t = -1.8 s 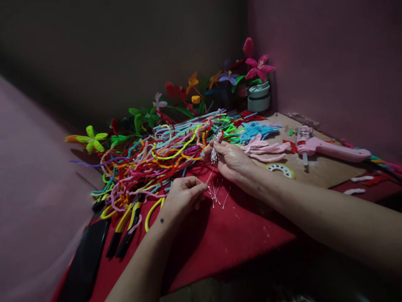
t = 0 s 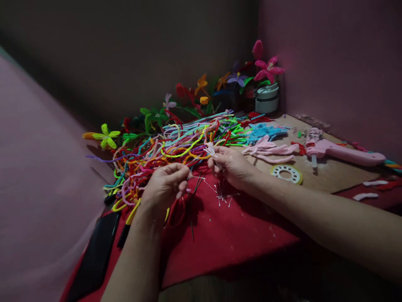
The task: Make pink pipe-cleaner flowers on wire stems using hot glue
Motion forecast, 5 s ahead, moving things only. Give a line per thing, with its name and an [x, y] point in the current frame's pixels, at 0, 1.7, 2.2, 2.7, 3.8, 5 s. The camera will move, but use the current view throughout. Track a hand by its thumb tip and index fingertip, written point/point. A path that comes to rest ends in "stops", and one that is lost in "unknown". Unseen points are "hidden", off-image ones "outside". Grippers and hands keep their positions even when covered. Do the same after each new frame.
large bundle of white flower stamens: [212, 152] [107, 192] hidden hidden hidden hidden
left hand: [192, 169]/[190, 174] [108, 172]/[109, 171] [111, 178]/[111, 183] [227, 193]/[230, 194] [214, 169]/[213, 177] [230, 198]/[228, 198]
right hand: [211, 158]/[210, 156] [201, 179]/[195, 175] [210, 159]/[205, 157] [214, 154]/[210, 152] [212, 165]/[210, 168] [220, 148]/[221, 150]

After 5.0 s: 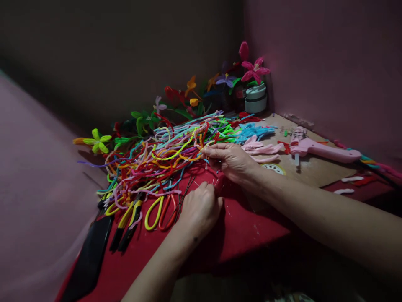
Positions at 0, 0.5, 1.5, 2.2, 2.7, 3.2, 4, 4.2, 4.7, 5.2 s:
small bunch of pale pink flower stamens: [216, 180] [216, 180] [216, 180] [213, 179] [206, 167] [203, 175] [208, 167] stops
left hand: [219, 198]/[217, 199] [201, 177]/[198, 184] [203, 173]/[201, 180] [209, 191]/[209, 196] [201, 177]/[200, 184] [204, 172]/[202, 177] [196, 184]/[198, 185] [194, 183]/[193, 188] [196, 189]/[194, 191] [202, 200]/[199, 205]
right hand: [204, 151]/[206, 153] [205, 150]/[207, 152] [198, 170]/[200, 170] [204, 156]/[205, 159] [205, 155]/[208, 158] [199, 169]/[201, 169] [203, 160]/[206, 163] stops

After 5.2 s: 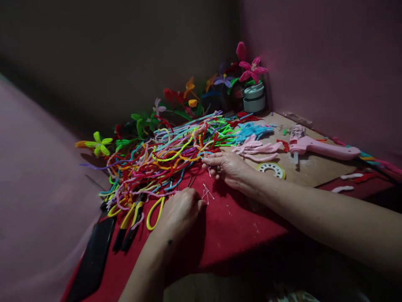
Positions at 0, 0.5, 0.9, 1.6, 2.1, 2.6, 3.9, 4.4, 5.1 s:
small bunch of pale pink flower stamens: [208, 167] [208, 167] [208, 168] [197, 167] [199, 168] [194, 173] [200, 173] stops
left hand: [202, 200]/[200, 205] [197, 193]/[197, 203] [208, 192]/[203, 198] [195, 172]/[195, 179] [204, 172]/[204, 178] [195, 176]/[192, 161] [199, 178]/[199, 165] [197, 178]/[199, 168] [198, 178]/[201, 171]
right hand: [203, 160]/[205, 162] [203, 160]/[205, 162] [202, 159]/[206, 162] [199, 165]/[202, 166] [198, 169]/[199, 170] [195, 173]/[198, 180] [198, 175]/[203, 180] [200, 177]/[202, 180] [201, 179]/[203, 183]

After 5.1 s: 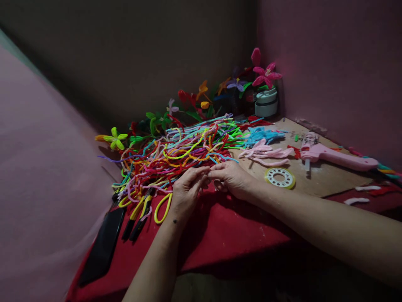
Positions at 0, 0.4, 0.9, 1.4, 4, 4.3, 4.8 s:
small bunch of pale pink flower stamens: [209, 174] [204, 173] [206, 171] [203, 173] [209, 179] [209, 179] [194, 175]
left hand: [208, 177]/[210, 171] [202, 173]/[201, 164] [213, 177]/[216, 175] [211, 181]/[213, 180] unknown
right hand: [210, 178]/[211, 182] [205, 172]/[206, 176] [206, 172]/[206, 172] [203, 177]/[203, 177] [202, 178]/[207, 178] [202, 178]/[207, 178] [189, 171]/[194, 174]

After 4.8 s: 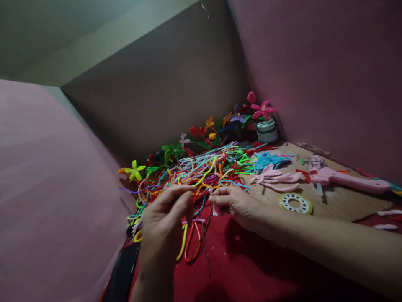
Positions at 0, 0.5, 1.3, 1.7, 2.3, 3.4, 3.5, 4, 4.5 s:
small bunch of pale pink flower stamens: [213, 205] [218, 202] [219, 203] [218, 200] [219, 206] [218, 207] [218, 205] [220, 211] [220, 211]
left hand: [189, 197]/[191, 193] [216, 200]/[216, 201] [218, 204]/[218, 207] [218, 205]/[219, 206] [218, 205]/[223, 208] [219, 205]/[222, 207] [217, 204]/[220, 207] [218, 206]/[217, 202] [217, 203]/[216, 202]
right hand: [209, 201]/[213, 204] [216, 201]/[217, 203] [216, 203]/[216, 202] [218, 207]/[216, 204] [218, 202]/[220, 203] [219, 206]/[218, 202] [218, 205]/[219, 201] [219, 211]/[221, 212] [220, 213]/[221, 213]

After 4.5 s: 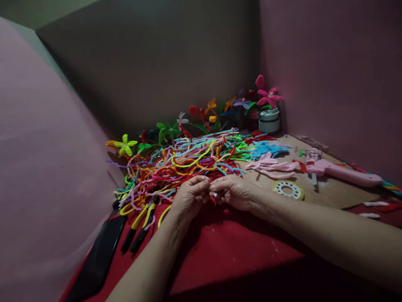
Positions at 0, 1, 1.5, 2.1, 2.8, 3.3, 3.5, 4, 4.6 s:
small bunch of pale pink flower stamens: [212, 190] [224, 135] [195, 215] [203, 234] [232, 167] [230, 164] [230, 165] [228, 160] [223, 177]
short light blue pipe-cleaner piece: [261, 136] [261, 136] [261, 136] [261, 136] [261, 136] [262, 129] [263, 126] [206, 128] [222, 172]
left hand: [210, 182]/[208, 182] [219, 199]/[223, 197] [211, 200]/[214, 204] [230, 179]/[237, 178] [257, 131]/[257, 132] [264, 129]/[261, 127] [263, 123]/[260, 125] [208, 133]/[204, 138] [221, 177]/[218, 173]
right hand: [212, 192]/[213, 192] [223, 140]/[224, 139] [201, 220]/[201, 222] [210, 240]/[209, 239] [238, 169]/[232, 171] [236, 168]/[227, 171] [236, 169]/[229, 171] [228, 160]/[229, 160] [221, 178]/[221, 180]

